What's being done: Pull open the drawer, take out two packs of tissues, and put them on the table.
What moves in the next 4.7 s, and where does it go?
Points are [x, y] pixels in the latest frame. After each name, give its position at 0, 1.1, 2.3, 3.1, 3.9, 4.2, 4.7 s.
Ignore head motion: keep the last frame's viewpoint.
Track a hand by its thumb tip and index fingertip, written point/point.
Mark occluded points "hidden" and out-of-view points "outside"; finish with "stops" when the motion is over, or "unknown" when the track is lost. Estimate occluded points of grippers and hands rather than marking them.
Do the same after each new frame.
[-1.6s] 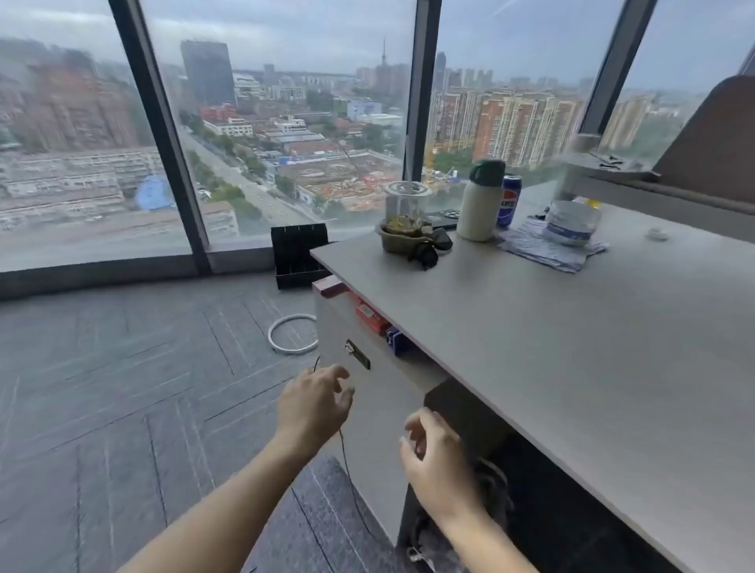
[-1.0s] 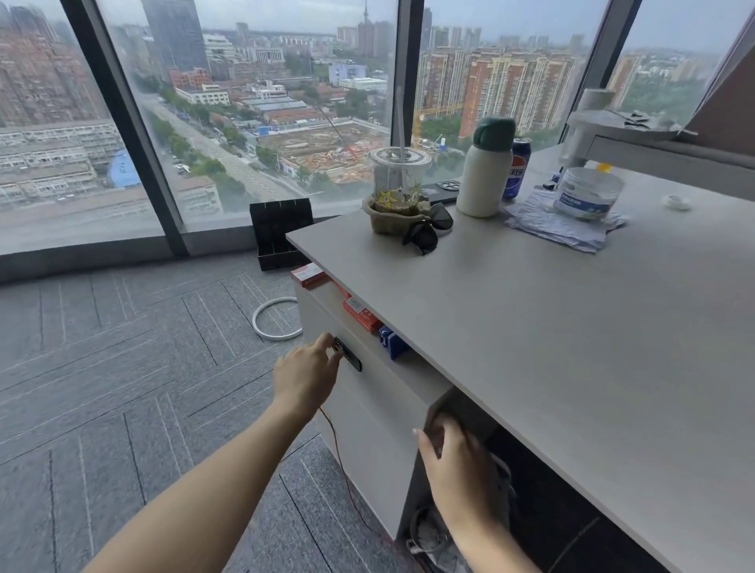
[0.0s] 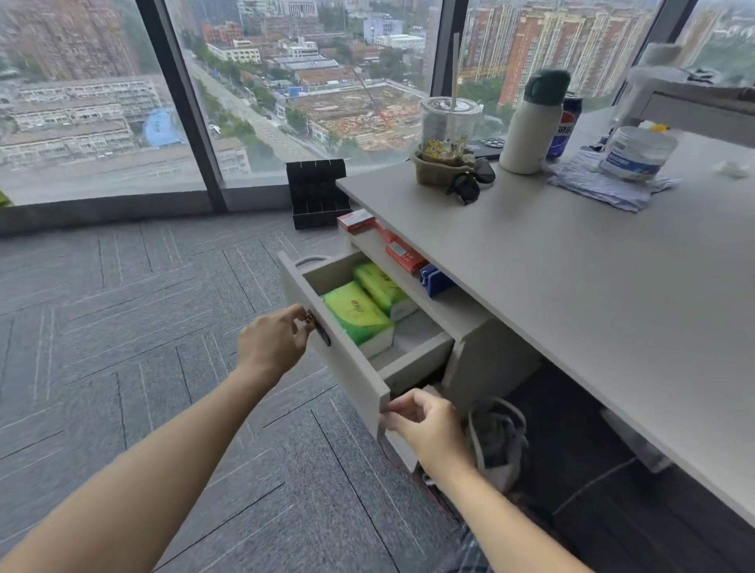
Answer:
grey cabinet drawer: [360, 331] [341, 350] stops
green tissue pack: [356, 317] [303, 348] [439, 173] [675, 271] [676, 264] stops
green tissue pack: [385, 289] [385, 289] [385, 289] [385, 289] [385, 289] [385, 289] [346, 304]
left hand: [311, 321]/[305, 320] [303, 353]/[306, 291] [430, 173]/[414, 77] [692, 265]/[651, 204] [393, 242]/[395, 233] [334, 281]/[330, 270] [337, 296]/[311, 285]
right hand: [380, 419]/[386, 415] [296, 370]/[344, 320] [459, 196]/[476, 140] outside [457, 224]/[463, 193] [360, 295]/[365, 272] [332, 331]/[383, 287]

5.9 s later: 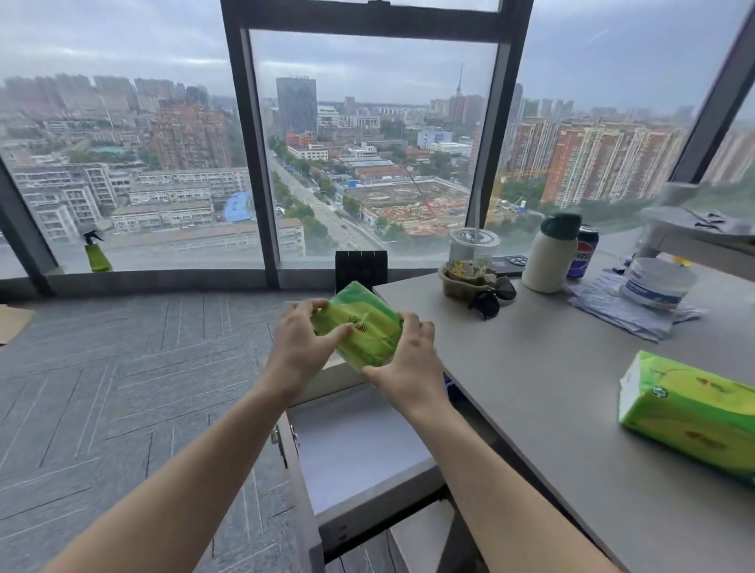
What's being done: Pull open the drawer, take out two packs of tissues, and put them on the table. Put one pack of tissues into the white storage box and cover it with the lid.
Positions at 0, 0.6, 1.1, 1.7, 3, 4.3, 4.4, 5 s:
grey cabinet drawer: [354, 449] [354, 449] [354, 449] [354, 449] [379, 443] [436, 424] stops
green tissue pack: [360, 326] [600, 411] [662, 471] [671, 473] [671, 473] [671, 473] [671, 473] [662, 469]
left hand: [352, 325]/[328, 302] [598, 413]/[557, 351] [641, 459]/[602, 407] [358, 424]/[344, 387] [369, 482]/[360, 446] [418, 400]/[422, 383] [431, 382]/[434, 365] [642, 500]/[611, 375]
right hand: [362, 366]/[394, 316] [647, 487]/[668, 390] [728, 539]/[749, 447] [408, 491]/[412, 467] [388, 514]/[390, 515] [444, 431]/[445, 408] [461, 409]/[462, 385] [725, 512]/outside

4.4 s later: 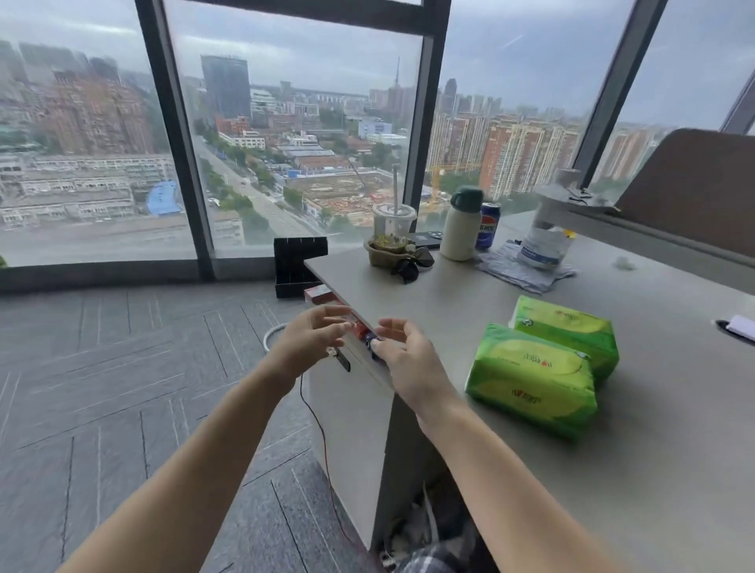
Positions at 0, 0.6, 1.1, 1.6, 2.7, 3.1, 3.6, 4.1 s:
green tissue pack: [532, 382] [526, 377] [556, 369] outside outside outside outside outside
left hand: [350, 329]/[353, 316] [506, 396]/[492, 312] [541, 398]/[535, 327] outside outside outside outside outside
right hand: [372, 344]/[374, 327] [547, 386]/[580, 340] [572, 410]/[605, 346] outside outside outside outside outside

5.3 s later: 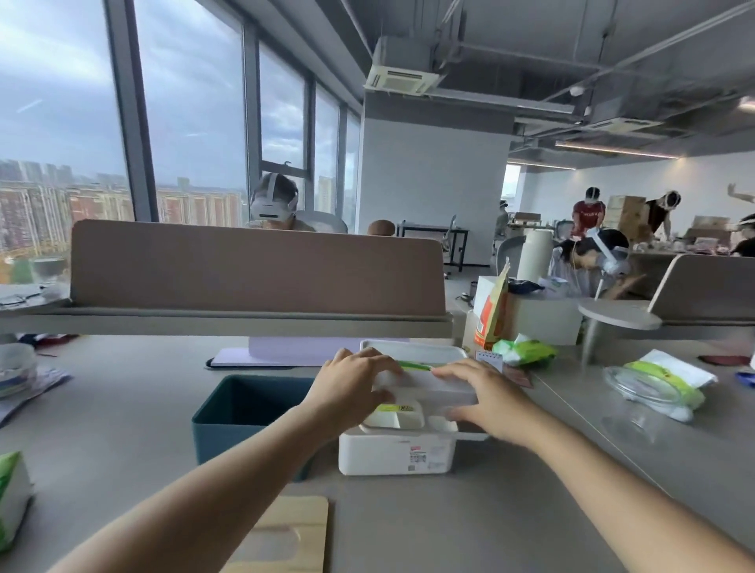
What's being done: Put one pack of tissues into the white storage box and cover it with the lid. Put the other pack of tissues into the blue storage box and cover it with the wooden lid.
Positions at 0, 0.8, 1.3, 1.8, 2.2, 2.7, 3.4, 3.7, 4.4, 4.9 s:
green tissue pack: [13, 496] [13, 496] [13, 496] [13, 496] [13, 496] [13, 496] [13, 496] [13, 496] [13, 496] outside
white slotted plastic lid: [419, 388] [398, 397] [396, 400] [395, 400] [396, 400] [396, 401] [397, 401] [398, 401] [393, 396] [393, 396]
left hand: [396, 393]/[402, 366] [376, 399]/[381, 374] [373, 401]/[377, 378] [386, 419]/[379, 378] [384, 421]/[378, 378] [387, 429]/[380, 380] [381, 397]/[360, 380] [379, 392]/[361, 364] outside outside
right hand: [442, 416]/[431, 370] [412, 413]/[411, 377] [419, 415]/[411, 380] [418, 420]/[409, 387] [418, 428]/[408, 387] [419, 431]/[408, 395] [417, 387]/[419, 366] [408, 382]/[407, 365] [56, 441]/[63, 388] outside

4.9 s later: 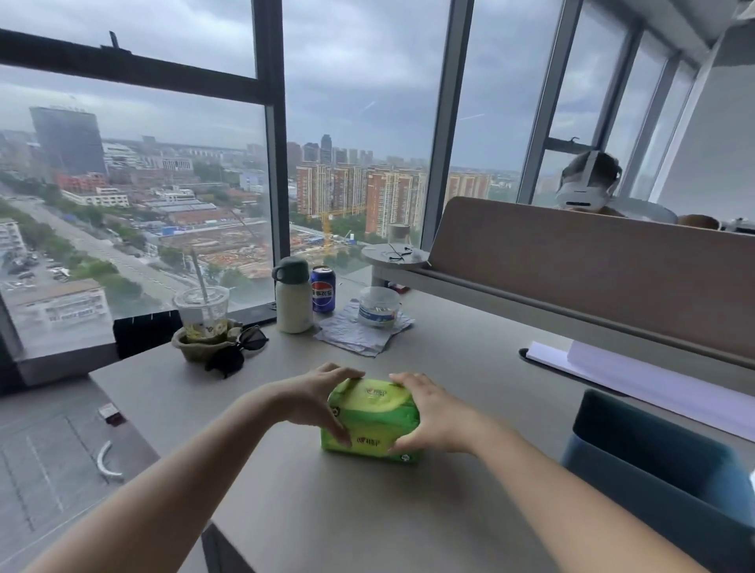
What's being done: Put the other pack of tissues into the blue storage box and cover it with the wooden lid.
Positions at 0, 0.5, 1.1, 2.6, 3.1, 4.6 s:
green tissue pack: [372, 419] [447, 382] [625, 413] [627, 441] stops
wooden slotted lid: outside outside outside outside outside [632, 441]
left hand: [349, 445]/[366, 372] [435, 405]/[451, 334] [626, 427]/[651, 361] outside/[644, 553] outside/[661, 563] [613, 460]/[629, 389]
right hand: [388, 453]/[391, 375] [482, 414]/[475, 339] [695, 452]/[688, 378] outside outside [706, 499]/[696, 403]

